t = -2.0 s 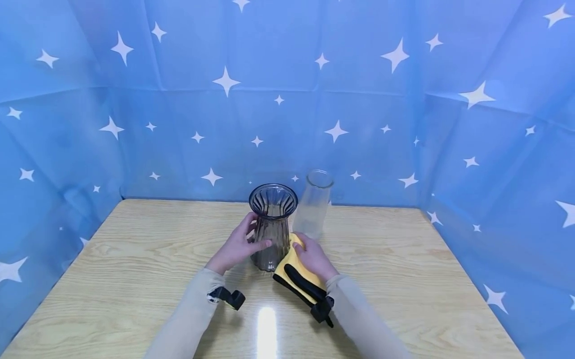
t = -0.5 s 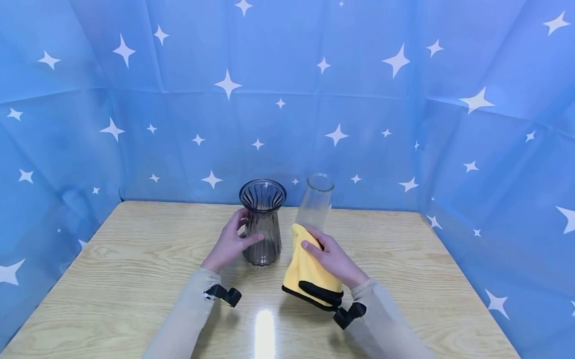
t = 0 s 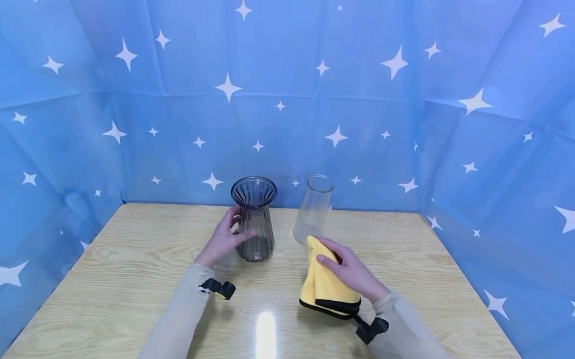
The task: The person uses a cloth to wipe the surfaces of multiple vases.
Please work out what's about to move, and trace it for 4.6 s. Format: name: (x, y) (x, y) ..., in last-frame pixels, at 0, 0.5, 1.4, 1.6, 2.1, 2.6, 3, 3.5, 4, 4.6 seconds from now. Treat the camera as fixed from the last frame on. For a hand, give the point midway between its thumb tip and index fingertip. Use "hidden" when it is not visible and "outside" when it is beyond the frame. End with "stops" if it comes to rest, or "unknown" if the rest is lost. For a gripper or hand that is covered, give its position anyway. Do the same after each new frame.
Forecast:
dark ribbed glass vase: (254, 219) (245, 211) (234, 202) (233, 200) stops
yellow cloth with black trim: (327, 282) (348, 289) (364, 286) (367, 285) (373, 279) (382, 270) (379, 265) (373, 261) (367, 255) (356, 255)
left hand: (257, 218) (245, 208) (234, 200) (234, 198) (233, 197) (241, 221) (274, 236) (296, 220) (312, 208) (318, 205)
right hand: (322, 246) (341, 254) (354, 253) (355, 252) (362, 246) (370, 238) (369, 233) (368, 229) (371, 222) (364, 221)

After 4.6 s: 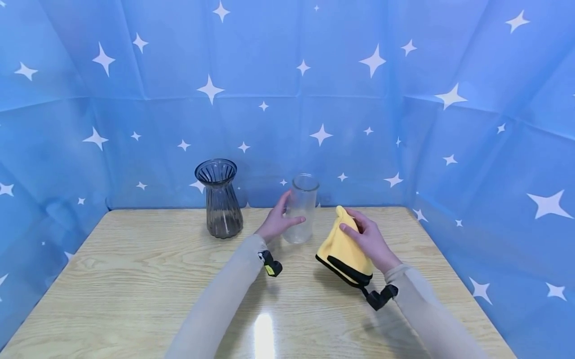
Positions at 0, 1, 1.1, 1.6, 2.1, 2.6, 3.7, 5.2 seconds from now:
clear glass vase: (301, 208) (288, 223) (287, 223) (279, 227) stops
yellow cloth with black trim: (344, 250) (320, 239) (317, 238) (308, 243) (306, 252) (304, 269) (305, 271) (302, 266)
left hand: (305, 203) (292, 219) (292, 220) (285, 225) stops
right hand: (350, 216) (322, 204) (319, 202) (307, 209) (306, 220) (304, 237) stops

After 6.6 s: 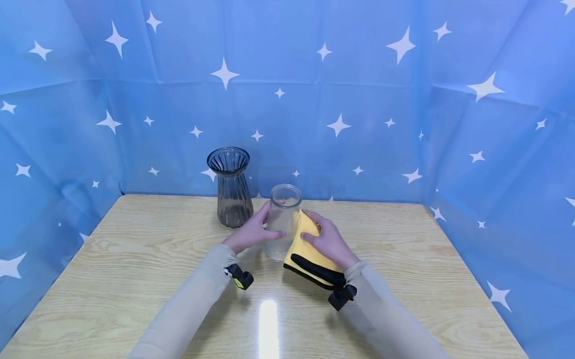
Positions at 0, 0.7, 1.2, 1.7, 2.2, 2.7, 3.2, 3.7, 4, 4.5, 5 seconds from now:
yellow cloth with black trim: (312, 254) (311, 241) (307, 252) (309, 264) (308, 270) (310, 270) (312, 254) (316, 238) (314, 238) (310, 251) (311, 264)
right hand: (309, 222) (311, 206) (311, 218) (307, 234) (305, 244) (306, 245) (310, 220) (312, 203) (312, 202) (310, 216) (309, 233)

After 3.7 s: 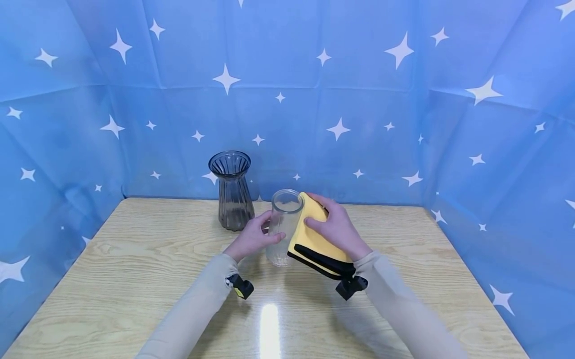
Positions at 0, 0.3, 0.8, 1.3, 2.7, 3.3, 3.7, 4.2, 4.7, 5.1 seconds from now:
yellow cloth with black trim: (317, 241) (315, 241) (311, 254) (312, 267) (315, 271) (319, 250) (317, 246) (314, 260) (312, 275) (310, 278)
right hand: (313, 206) (313, 205) (310, 219) (310, 236) (308, 245) (314, 218) (315, 212) (313, 228) (310, 247) (310, 248)

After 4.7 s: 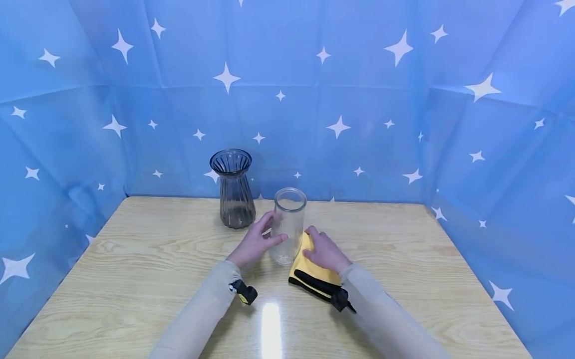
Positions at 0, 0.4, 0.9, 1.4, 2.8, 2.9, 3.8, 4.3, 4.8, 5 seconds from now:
yellow cloth with black trim: (313, 271) (311, 275) (317, 267) (321, 250) (324, 277) (324, 277) (327, 272) (326, 252) (322, 241) (319, 244)
right hand: (311, 244) (311, 245) (313, 237) (318, 216) (315, 251) (314, 252) (316, 246) (318, 218) (320, 205) (319, 209)

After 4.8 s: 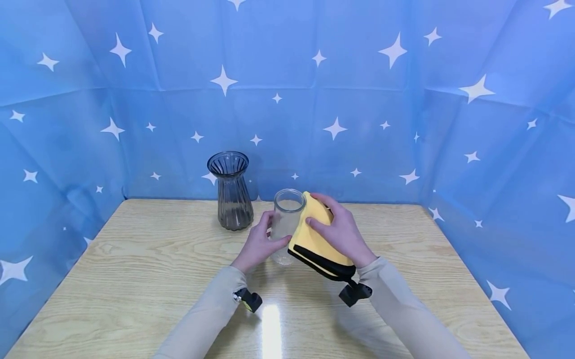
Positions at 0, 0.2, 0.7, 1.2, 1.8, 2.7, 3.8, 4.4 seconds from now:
yellow cloth with black trim: (318, 241) (316, 244) (312, 260) (314, 271) (313, 274) (323, 254) (316, 250) (313, 269)
right hand: (316, 206) (315, 210) (314, 225) (313, 239) (311, 247) (314, 221) (314, 218) (313, 237)

